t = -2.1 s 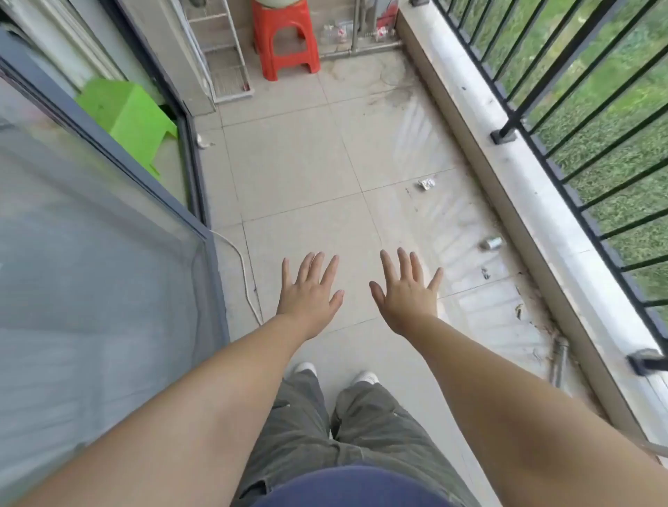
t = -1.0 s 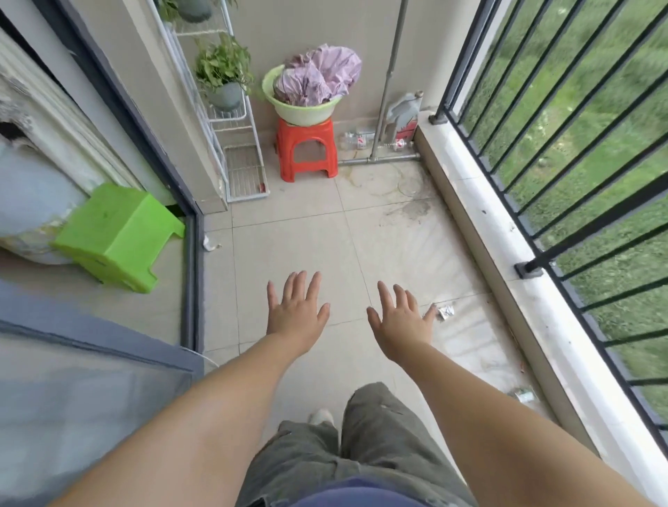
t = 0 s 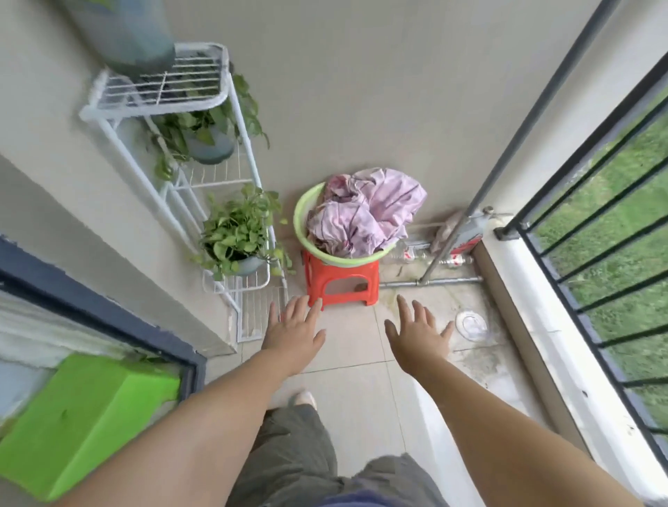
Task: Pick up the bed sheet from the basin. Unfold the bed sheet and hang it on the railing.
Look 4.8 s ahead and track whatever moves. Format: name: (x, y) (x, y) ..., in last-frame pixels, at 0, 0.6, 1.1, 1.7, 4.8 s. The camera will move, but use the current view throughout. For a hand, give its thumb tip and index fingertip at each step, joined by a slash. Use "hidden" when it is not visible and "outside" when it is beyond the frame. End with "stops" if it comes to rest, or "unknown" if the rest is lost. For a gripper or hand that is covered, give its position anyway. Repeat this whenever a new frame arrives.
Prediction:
pink patterned bed sheet: (363, 212) (363, 212) (364, 204) (359, 190) outside
left hand: (322, 322)/(316, 292) (342, 204)/(332, 190) (364, 218)/(335, 204) (329, 193)/(326, 183) unknown
right hand: (390, 317)/(400, 292) (388, 201)/(395, 190) (368, 195)/(385, 182) (378, 164)/(375, 172) unknown

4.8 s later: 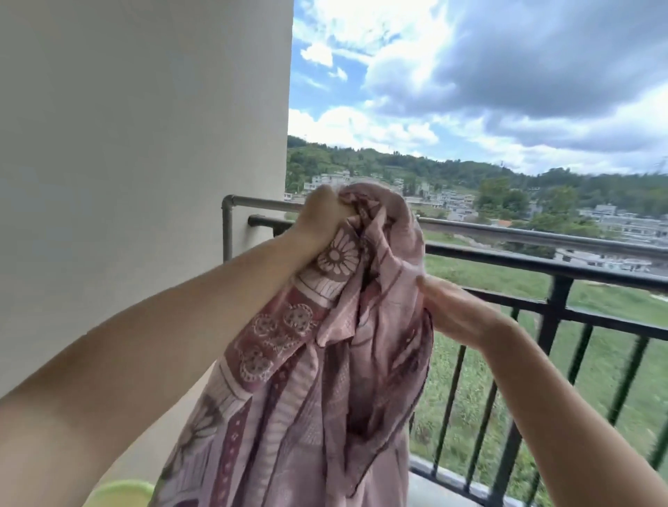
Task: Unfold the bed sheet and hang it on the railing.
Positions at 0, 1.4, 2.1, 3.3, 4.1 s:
pink patterned bed sheet: (329, 355) (364, 159) (402, 262) (491, 299) (410, 284)
left hand: (358, 204)/(362, 212) (375, 109)/(389, 123) (402, 242)/(406, 246) (399, 182)/(397, 191) (298, 188)/(301, 190)
right hand: (398, 282)/(369, 275) (423, 193)/(421, 191) (437, 221)/(428, 226) (642, 207)/(643, 217) (384, 195)/(379, 194)

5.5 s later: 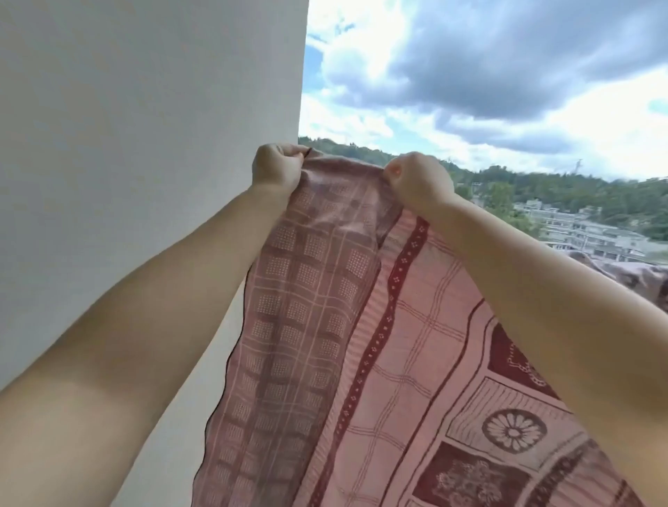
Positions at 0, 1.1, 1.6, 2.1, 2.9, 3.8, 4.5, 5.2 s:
pink patterned bed sheet: (417, 366) outside outside outside outside hidden hidden hidden
left hand: (300, 156)/(309, 152) outside outside outside outside unknown
right hand: (389, 172)/(387, 185) outside outside outside outside outside outside unknown

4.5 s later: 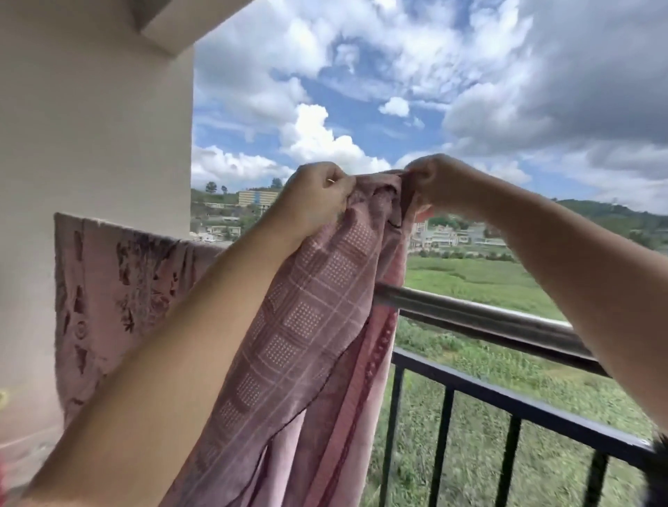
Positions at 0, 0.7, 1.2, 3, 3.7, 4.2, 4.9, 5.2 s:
pink patterned bed sheet: (250, 345) (251, 429) (199, 442) outside outside outside outside outside
left hand: (353, 176)/(356, 190) (332, 273)/(362, 283) (371, 381)/(341, 293) outside outside unknown
right hand: (411, 185)/(399, 195) (395, 368)/(385, 287) (405, 254)/(407, 273) outside outside outside unknown

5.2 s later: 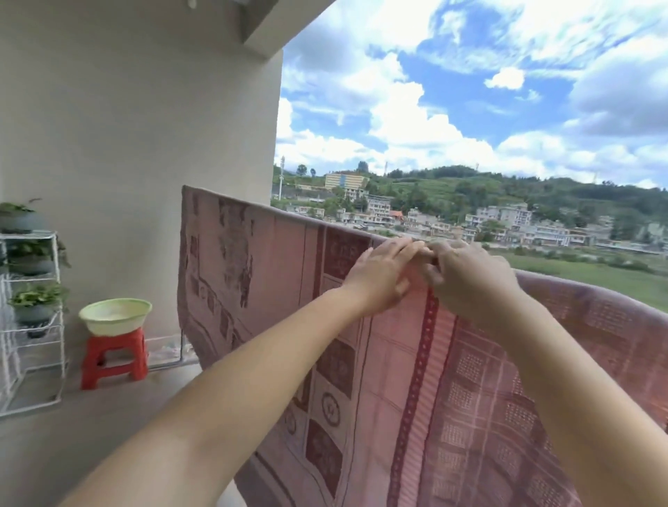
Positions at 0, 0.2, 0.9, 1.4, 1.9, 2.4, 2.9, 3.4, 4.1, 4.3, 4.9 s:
pink patterned bed sheet: (371, 366) (309, 326) (244, 273) (239, 258) (234, 255) (220, 243) (206, 232) (197, 219) (193, 211) (187, 210) (185, 209)
left hand: (408, 275)/(420, 241) (314, 267)/(322, 243) (238, 223)/(249, 213) (254, 208)/(259, 205) (241, 199)/(244, 200) (234, 207)/(239, 200) (210, 201)/(216, 191) (198, 194)/(203, 192) (185, 184)/(187, 189) stops
right hand: (424, 264)/(428, 248) (347, 250)/(363, 238) (274, 219)/(286, 210) (277, 220)/(292, 214) (281, 224)/(297, 216) (246, 211)/(259, 208) (238, 216)/(254, 204) (196, 189)/(205, 190) (184, 184)/(190, 188) stops

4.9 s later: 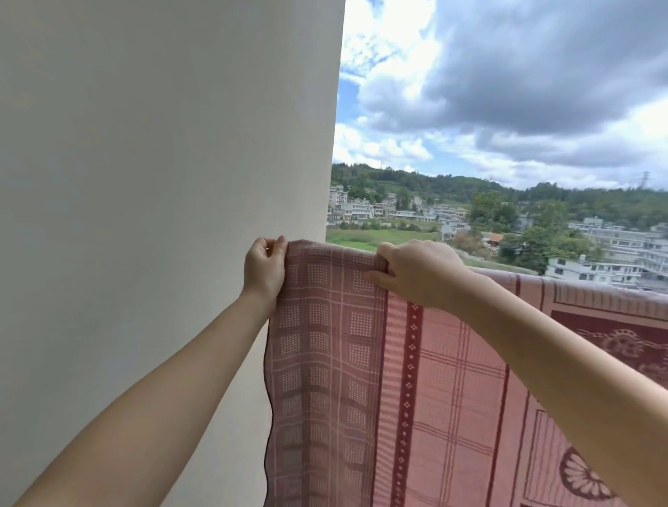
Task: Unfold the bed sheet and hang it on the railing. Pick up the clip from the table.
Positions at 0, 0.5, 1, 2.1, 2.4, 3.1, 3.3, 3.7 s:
pink patterned bed sheet: (449, 387) outside stops
left hand: (283, 237)/(286, 249) (432, 317)/(425, 292) outside unknown
right hand: (363, 269)/(386, 264) (468, 340)/(461, 312) outside unknown

